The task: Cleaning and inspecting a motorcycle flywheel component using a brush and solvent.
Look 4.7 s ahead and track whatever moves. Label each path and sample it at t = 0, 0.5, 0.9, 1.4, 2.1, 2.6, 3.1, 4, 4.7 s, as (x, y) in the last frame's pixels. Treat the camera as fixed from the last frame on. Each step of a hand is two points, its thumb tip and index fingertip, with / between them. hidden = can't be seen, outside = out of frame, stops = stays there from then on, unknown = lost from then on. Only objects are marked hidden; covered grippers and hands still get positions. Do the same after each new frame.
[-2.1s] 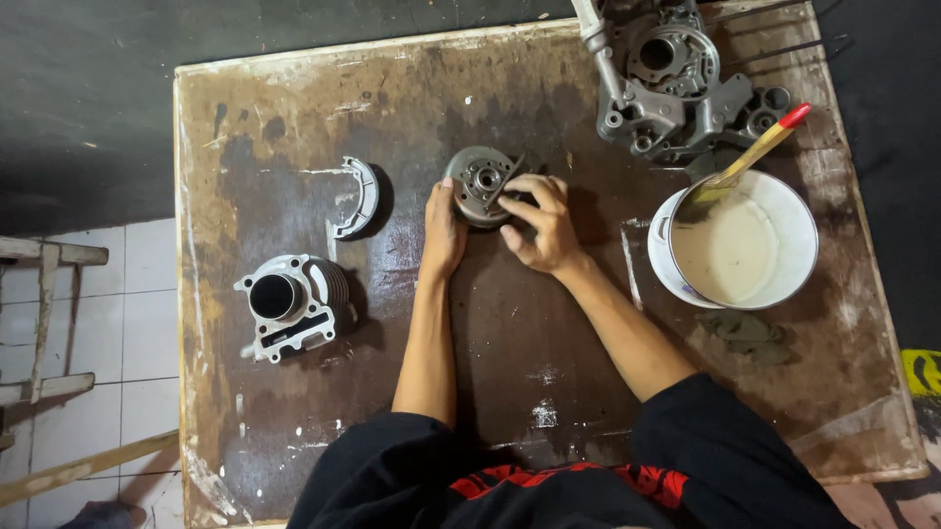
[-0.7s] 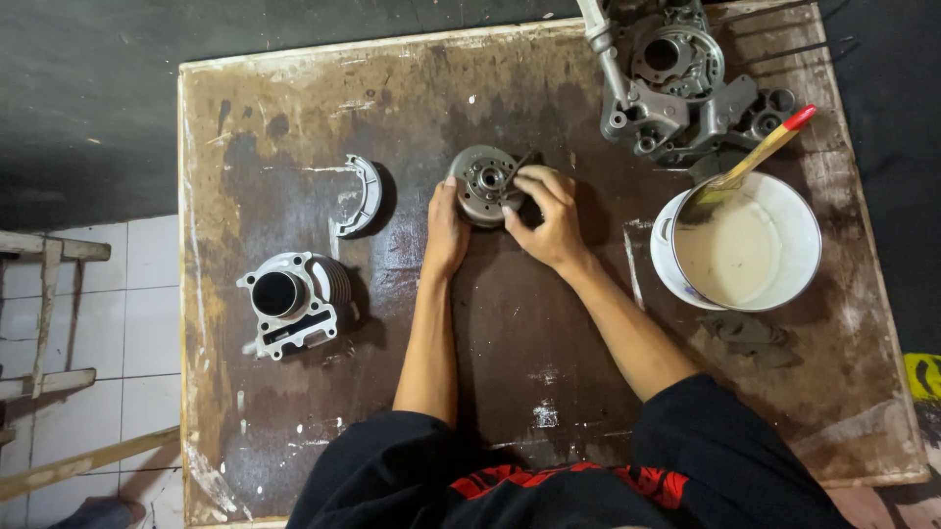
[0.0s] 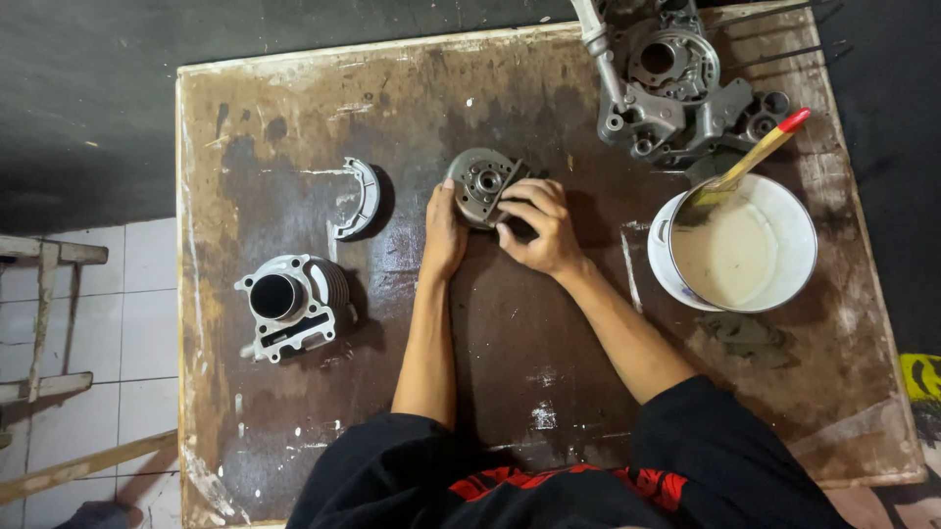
small dark piece of sandpaper: (504, 187) (512, 175) (504, 185) (515, 175) (505, 180) (508, 180) (514, 174) (518, 168) (508, 180)
right hand: (500, 226)/(503, 207) (505, 216)/(513, 188) (499, 231)/(501, 207) (505, 216)/(511, 194) (501, 219)/(505, 197) (502, 220)/(506, 198) (503, 218)/(514, 185) (497, 225)/(516, 178) (503, 219)/(508, 194)

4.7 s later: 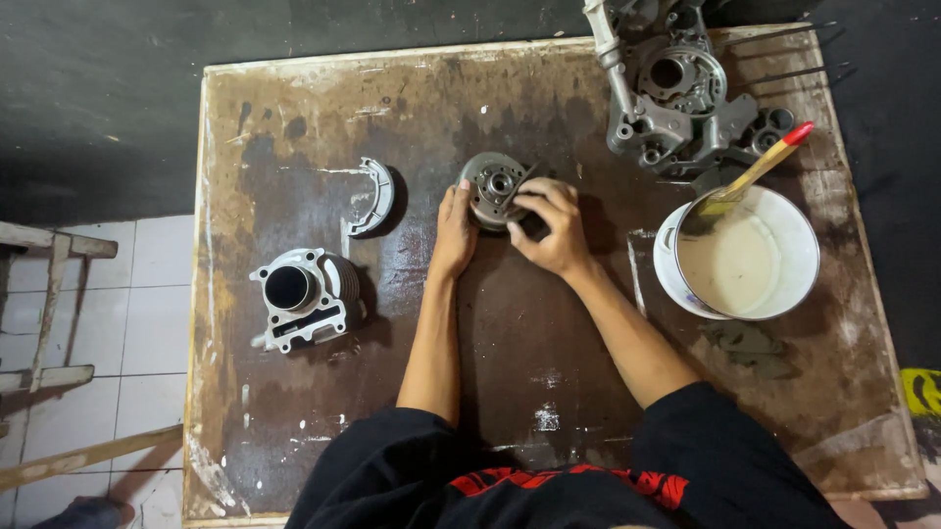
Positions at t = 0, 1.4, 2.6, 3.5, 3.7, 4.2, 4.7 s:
small dark piece of sandpaper: (519, 188) (521, 177) (709, 233) (739, 217) (731, 238) (704, 239) (710, 220)
right hand: (512, 226)/(518, 201) (510, 222)/(521, 185) (704, 258)/(713, 241) (732, 226)/(747, 217) (723, 240)/(733, 223) (695, 258)/(702, 243) (696, 236)/(709, 220)

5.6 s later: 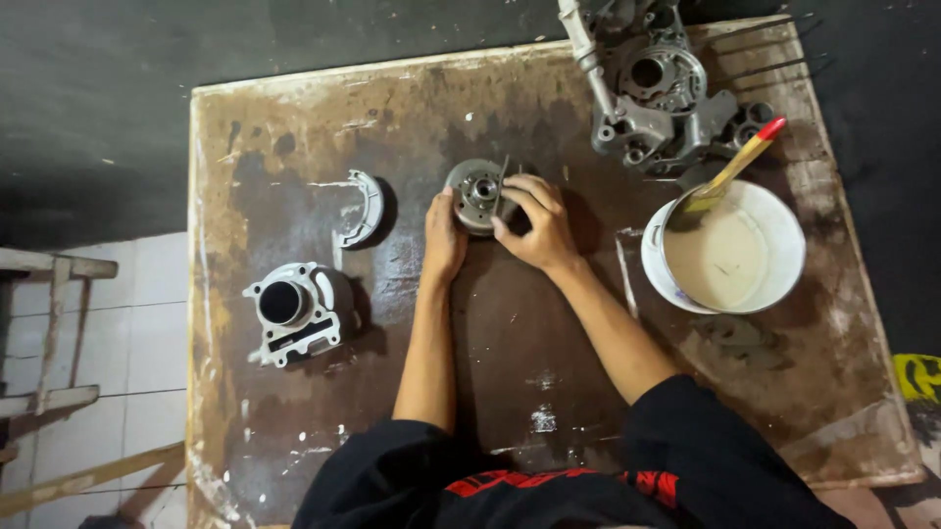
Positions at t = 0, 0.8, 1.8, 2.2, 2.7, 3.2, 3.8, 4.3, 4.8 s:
right hand: (495, 218)/(501, 191) (492, 220)/(497, 199) (487, 221)/(496, 204) (493, 220)/(499, 202) (491, 223)/(496, 202) (489, 229)/(492, 212) (497, 214)/(504, 196) (495, 219)/(500, 205) (495, 214)/(501, 196)

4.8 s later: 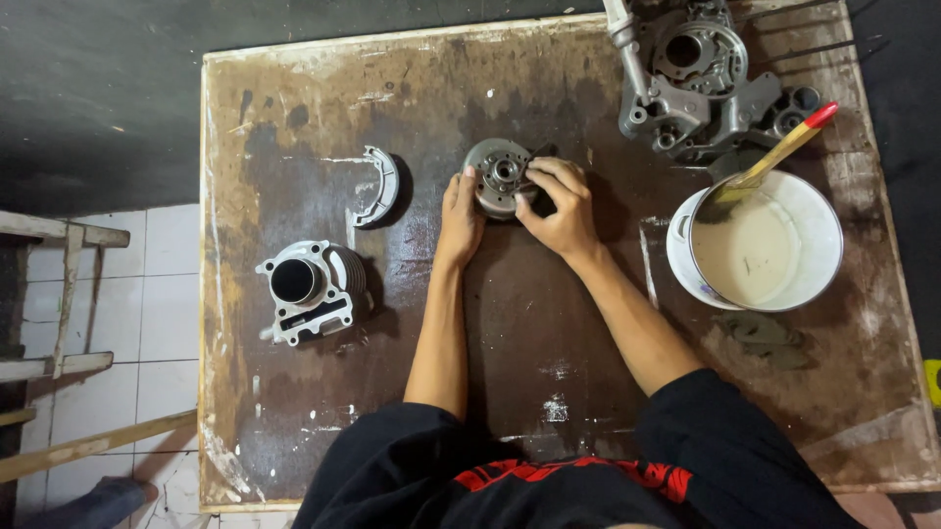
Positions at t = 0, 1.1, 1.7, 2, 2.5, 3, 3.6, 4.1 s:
small dark piece of sandpaper: (532, 168) (528, 170) (520, 185) (519, 181) (515, 182) (528, 165) (522, 168) (529, 163)
right hand: (519, 199)/(526, 180) (520, 204)/(523, 187) (512, 214)/(517, 197) (505, 216)/(515, 193) (502, 223)/(512, 194) (500, 218)/(516, 184) stops

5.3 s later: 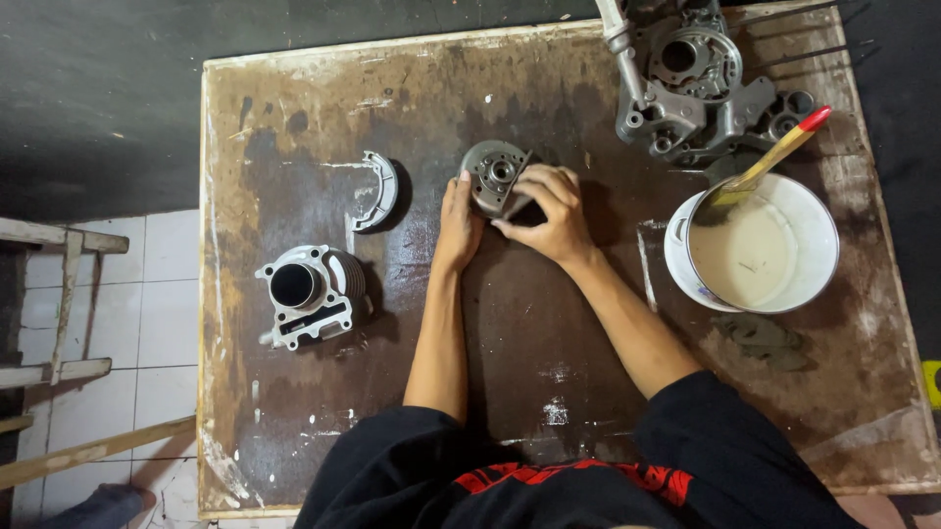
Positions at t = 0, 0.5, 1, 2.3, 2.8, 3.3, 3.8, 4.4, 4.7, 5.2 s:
small dark piece of sandpaper: (516, 176) (520, 169) (514, 181) (518, 171) (520, 172) (507, 194) (520, 175) (523, 172) (523, 173) (511, 195)
right hand: (499, 221)/(515, 187) (500, 218)/(519, 180) (498, 222)/(515, 189) (498, 217)/(515, 178) (501, 218)/(519, 184) (501, 219)/(508, 199) (511, 204)/(517, 185) stops

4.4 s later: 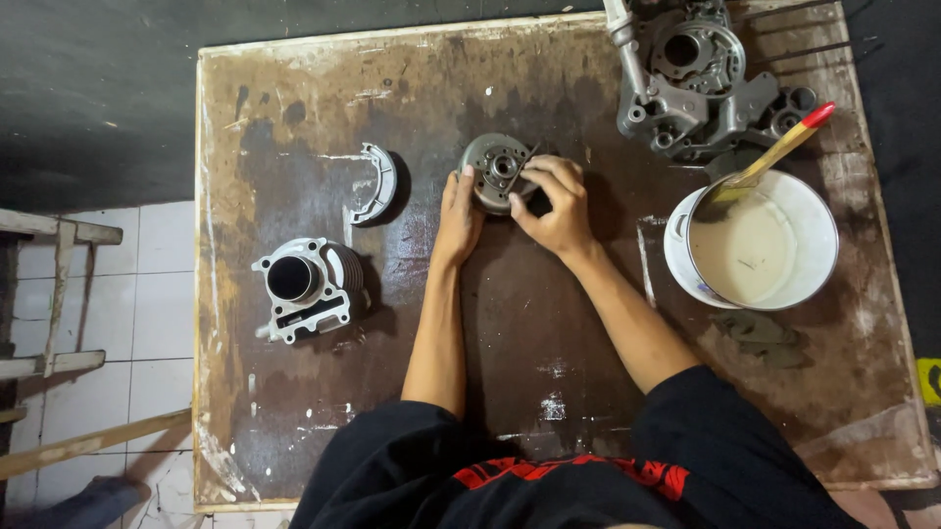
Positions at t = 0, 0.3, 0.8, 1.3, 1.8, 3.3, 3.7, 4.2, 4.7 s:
small dark piece of sandpaper: (523, 168) (524, 169) (512, 191) (528, 171) (522, 173) (526, 175) (529, 172) stops
right hand: (511, 200)/(521, 179) (513, 198)/(520, 182) (510, 203)/(516, 190) (520, 191)/(527, 181) (508, 203)/(524, 182) (512, 203)/(525, 186) (505, 212)/(524, 184) stops

